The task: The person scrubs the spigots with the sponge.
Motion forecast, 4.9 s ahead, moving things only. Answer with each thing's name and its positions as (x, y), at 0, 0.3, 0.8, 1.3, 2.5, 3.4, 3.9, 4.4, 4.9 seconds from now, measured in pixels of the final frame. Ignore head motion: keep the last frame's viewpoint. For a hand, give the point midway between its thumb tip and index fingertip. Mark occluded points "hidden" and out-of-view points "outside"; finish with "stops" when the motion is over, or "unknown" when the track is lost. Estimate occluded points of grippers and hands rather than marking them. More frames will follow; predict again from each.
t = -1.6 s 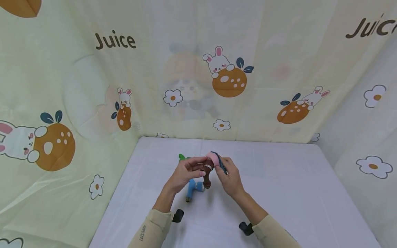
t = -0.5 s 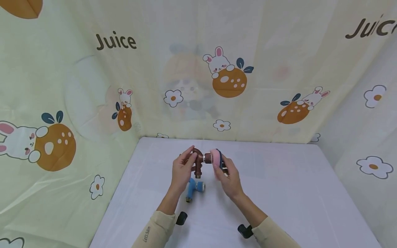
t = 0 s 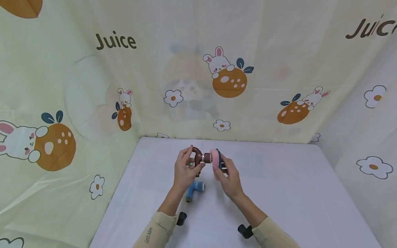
brown spigot: (200, 158) (200, 158) (201, 158) (201, 161) (202, 166) (209, 183) (210, 189) (209, 188) (207, 187)
pink and blue sponge: (216, 160) (216, 160) (216, 161) (216, 162) (215, 163) (223, 164) stops
left hand: (205, 153) (205, 153) (208, 154) (212, 160) (212, 163) (220, 177) (221, 186) (219, 185) (218, 183)

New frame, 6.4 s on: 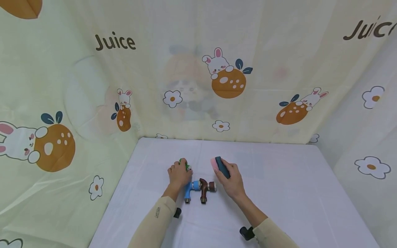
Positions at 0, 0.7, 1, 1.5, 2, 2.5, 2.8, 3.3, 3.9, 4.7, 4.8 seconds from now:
green spigot: (186, 165) (197, 158) (202, 159) (204, 158) (205, 159) (207, 168) (212, 171) (213, 170) (209, 165) (201, 154) (201, 154)
pink and blue sponge: (220, 167) (218, 165) (217, 163) (215, 161) (214, 163) (213, 162) (217, 159) (221, 157) (222, 158) (213, 166) (213, 165)
left hand: (195, 165) (205, 155) (212, 157) (213, 156) (215, 158) (217, 161) (220, 163) (221, 166) (217, 162) (211, 160) (212, 160)

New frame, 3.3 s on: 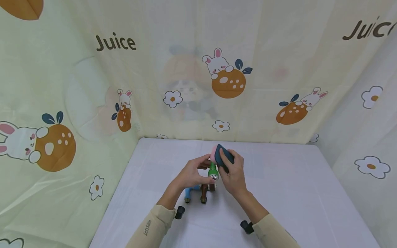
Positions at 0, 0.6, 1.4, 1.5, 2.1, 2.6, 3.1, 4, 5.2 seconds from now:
green spigot: (213, 169) (210, 164) (202, 154) (201, 153) (209, 163) (210, 163) (212, 163) (214, 164) (202, 157)
pink and blue sponge: (221, 156) (222, 158) (213, 166) (213, 164) (218, 158) (219, 159) (222, 157) (225, 156) (215, 163)
left hand: (221, 165) (217, 162) (212, 160) (213, 160) (217, 161) (217, 161) (219, 163) (219, 164) (210, 156)
right hand: (225, 157) (227, 156) (218, 165) (218, 164) (223, 156) (224, 155) (227, 153) (231, 153) (221, 162)

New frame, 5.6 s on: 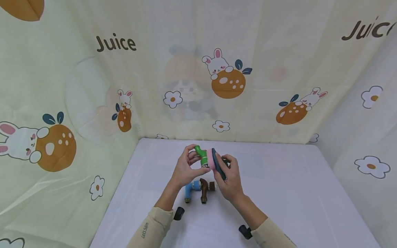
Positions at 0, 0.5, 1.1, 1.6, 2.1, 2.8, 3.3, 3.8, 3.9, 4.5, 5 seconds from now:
green spigot: (203, 156) (207, 159) (208, 160) (203, 156) (199, 152) (199, 158) (200, 159) (202, 163) (202, 163) stops
pink and blue sponge: (215, 163) (221, 159) (222, 159) (223, 159) (213, 167) (213, 165) (214, 164) (216, 163) (216, 163) (217, 163) (220, 162)
left hand: (211, 156) (215, 158) (215, 158) (209, 153) (204, 149) (210, 160) (209, 160) (212, 161) (212, 161) stops

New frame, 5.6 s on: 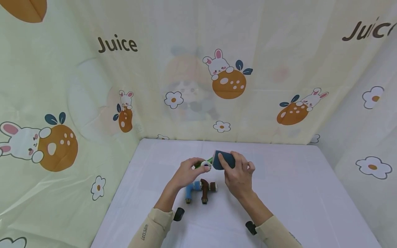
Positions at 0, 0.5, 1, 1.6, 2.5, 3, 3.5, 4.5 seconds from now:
green spigot: (205, 164) (206, 159) (203, 155) (203, 158) (208, 164) (209, 167) (211, 168) (208, 162)
pink and blue sponge: (223, 160) (223, 161) (214, 168) (214, 169) (219, 166) (220, 168) (221, 167) (221, 162)
left hand: (214, 163) (212, 160) (209, 153) (212, 157) (215, 162) (215, 164) (216, 165) (210, 160)
right hand: (228, 159) (228, 160) (220, 167) (220, 168) (223, 163) (223, 165) (223, 168) (228, 157)

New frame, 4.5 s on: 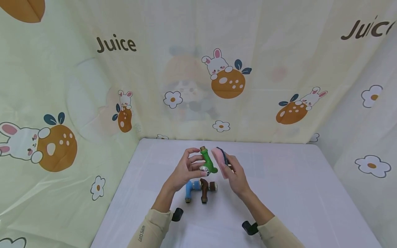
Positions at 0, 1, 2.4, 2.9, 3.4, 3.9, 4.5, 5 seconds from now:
green spigot: (208, 162) (205, 161) (209, 168) (208, 168) (202, 161) (197, 155) (202, 154) (208, 162)
pink and blue sponge: (221, 161) (218, 158) (221, 155) (224, 155) (220, 156) (211, 163) (217, 159) (222, 159)
left hand: (209, 159) (214, 160) (216, 168) (219, 169) (209, 154) (205, 150) (209, 151) (218, 161)
right hand: (227, 157) (223, 157) (226, 152) (230, 151) (226, 152) (219, 163) (223, 159) (226, 159)

